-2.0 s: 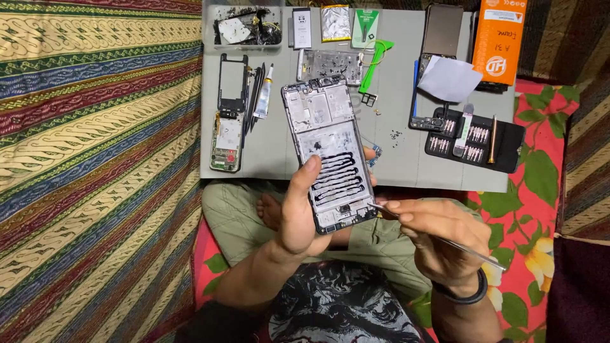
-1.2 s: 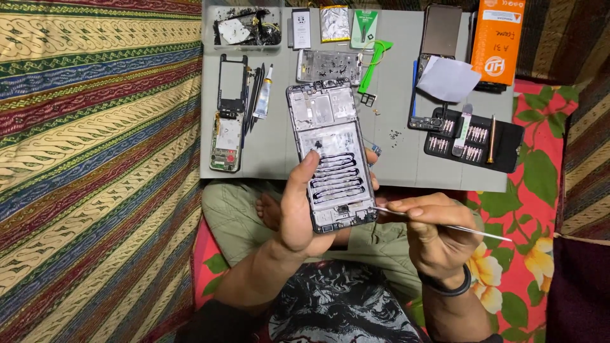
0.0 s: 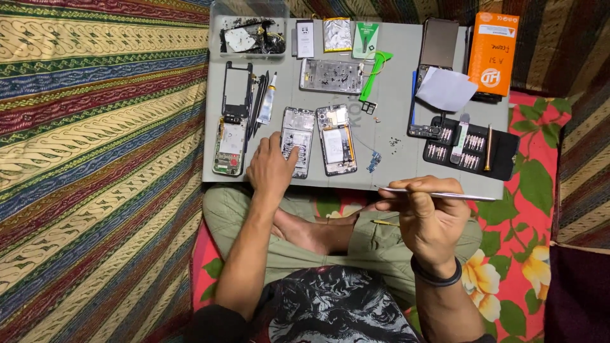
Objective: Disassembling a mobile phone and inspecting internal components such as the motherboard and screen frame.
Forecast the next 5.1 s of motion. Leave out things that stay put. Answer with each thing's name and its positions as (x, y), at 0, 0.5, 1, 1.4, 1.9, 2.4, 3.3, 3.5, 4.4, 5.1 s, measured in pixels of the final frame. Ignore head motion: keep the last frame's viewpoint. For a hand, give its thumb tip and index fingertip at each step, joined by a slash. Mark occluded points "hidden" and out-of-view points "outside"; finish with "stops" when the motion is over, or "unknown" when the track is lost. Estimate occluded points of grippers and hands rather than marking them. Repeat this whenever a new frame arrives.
metal tweezers: (437, 194) (434, 197) (434, 207) (439, 222) (437, 220) (431, 214) (429, 212) (429, 214) (425, 211) (415, 182)
left hand: (295, 148)/(279, 134) (362, 201)/(362, 187) (366, 206)/(365, 196) (361, 209)/(360, 198) (354, 208)/(349, 198) (363, 216)/(358, 209) (363, 214)/(362, 210) (363, 213)/(362, 209) (352, 218)/(363, 210) (325, 151)/(326, 147)
right hand: (423, 191)/(418, 187) (420, 197)/(415, 193) (418, 206)/(413, 203) (414, 224)/(412, 213) (414, 226)/(416, 213) (418, 220)/(414, 210) (416, 217)/(409, 211) (415, 218)/(410, 211) (407, 213)/(406, 208) (400, 173)/(401, 178)

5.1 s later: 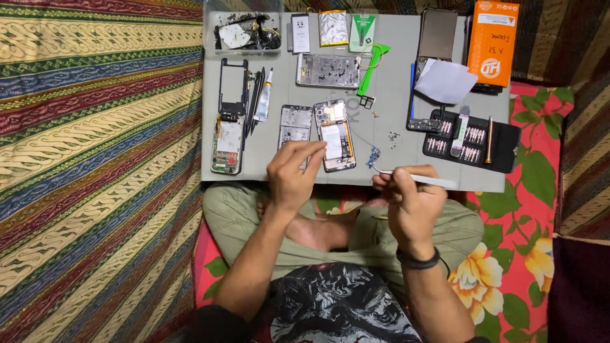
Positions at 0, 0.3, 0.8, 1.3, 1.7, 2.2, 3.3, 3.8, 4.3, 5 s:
metal tweezers: (415, 178) (392, 177) (386, 174) (385, 173) stops
left hand: (323, 148)/(324, 144) (341, 163)/(340, 147) (345, 156)/(344, 151) (342, 150)/(341, 148) (341, 149)/(341, 148) (344, 153)/(343, 151) (288, 151)/(291, 146) (287, 151)/(288, 147) (296, 155)/(297, 152) (301, 158)/(303, 155)
right hand: (400, 169)/(401, 174) (379, 169)/(380, 171) (371, 167)/(372, 169) stops

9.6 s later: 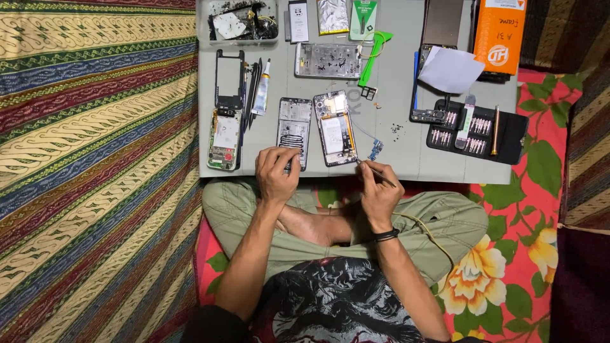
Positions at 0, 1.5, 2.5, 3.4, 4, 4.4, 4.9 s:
metal tweezers: (376, 172) (382, 178) (422, 169) (407, 162) (407, 141) stops
white paper sheet: (450, 70) (450, 70) (450, 70) (450, 70) (450, 70) (442, 74) (404, 159)
left hand: (296, 154)/(299, 150) (296, 153)/(298, 150) (349, 146)/(350, 141) (326, 126)/(327, 122) (339, 148)/(340, 141) (338, 143)/(338, 136) (384, 139)/(379, 115)
right hand: (361, 163)/(363, 163) (367, 165)/(370, 164) (396, 153)/(399, 145) (398, 152)/(388, 141) (445, 99)/(447, 82) (460, 67)/(465, 63) (414, 147)/(416, 142)

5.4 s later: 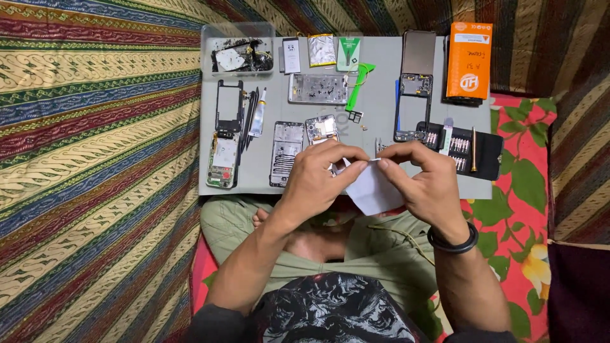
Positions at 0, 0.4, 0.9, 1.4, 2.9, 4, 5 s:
white paper sheet: (375, 188) (371, 187) (363, 193) (361, 194) (365, 185) (424, 118) (413, 98)
left hand: (362, 164)/(366, 158) (370, 169)/(372, 163) (371, 167)/(370, 166) (372, 170)/(370, 164) (361, 169)/(363, 161) (326, 157)/(333, 153) (336, 162)/(340, 159)
right hand: (380, 163)/(380, 156) (378, 164)/(380, 164) (380, 166)/(378, 172) (380, 163)/(378, 165) (373, 170)/(373, 171) (451, 106)/(454, 103) (341, 162)/(342, 159)

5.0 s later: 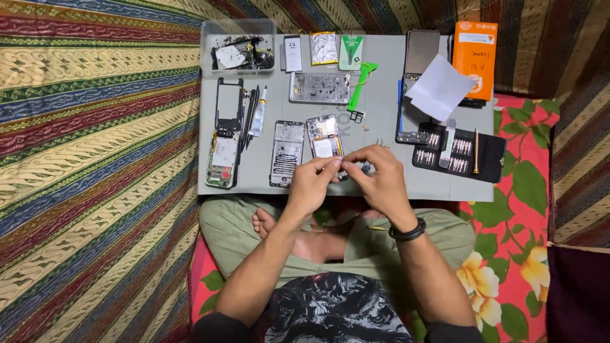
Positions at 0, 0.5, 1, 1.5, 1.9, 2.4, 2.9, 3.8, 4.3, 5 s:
small white paper scrap: (340, 164) (342, 176) (333, 177) (345, 183) (347, 184) (348, 185) (352, 187) (349, 183) hidden hidden
left hand: (340, 164)/(343, 161) (336, 177)/(338, 175) (324, 182)/(327, 177) (339, 186)/(340, 182) (339, 186)/(342, 183) (344, 187)/(345, 181) (348, 186)/(350, 183) (346, 179)/(347, 176) (380, 112)/(382, 112) (380, 145)/(383, 143)
right hand: (344, 164)/(346, 160) (350, 179)/(349, 176) (347, 180)/(354, 179) (347, 190)/(349, 184) (353, 186)/(350, 184) (355, 185)/(353, 183) (356, 186)/(357, 185) (363, 175)/(361, 176) (401, 170)/(400, 167) (396, 170)/(399, 167)

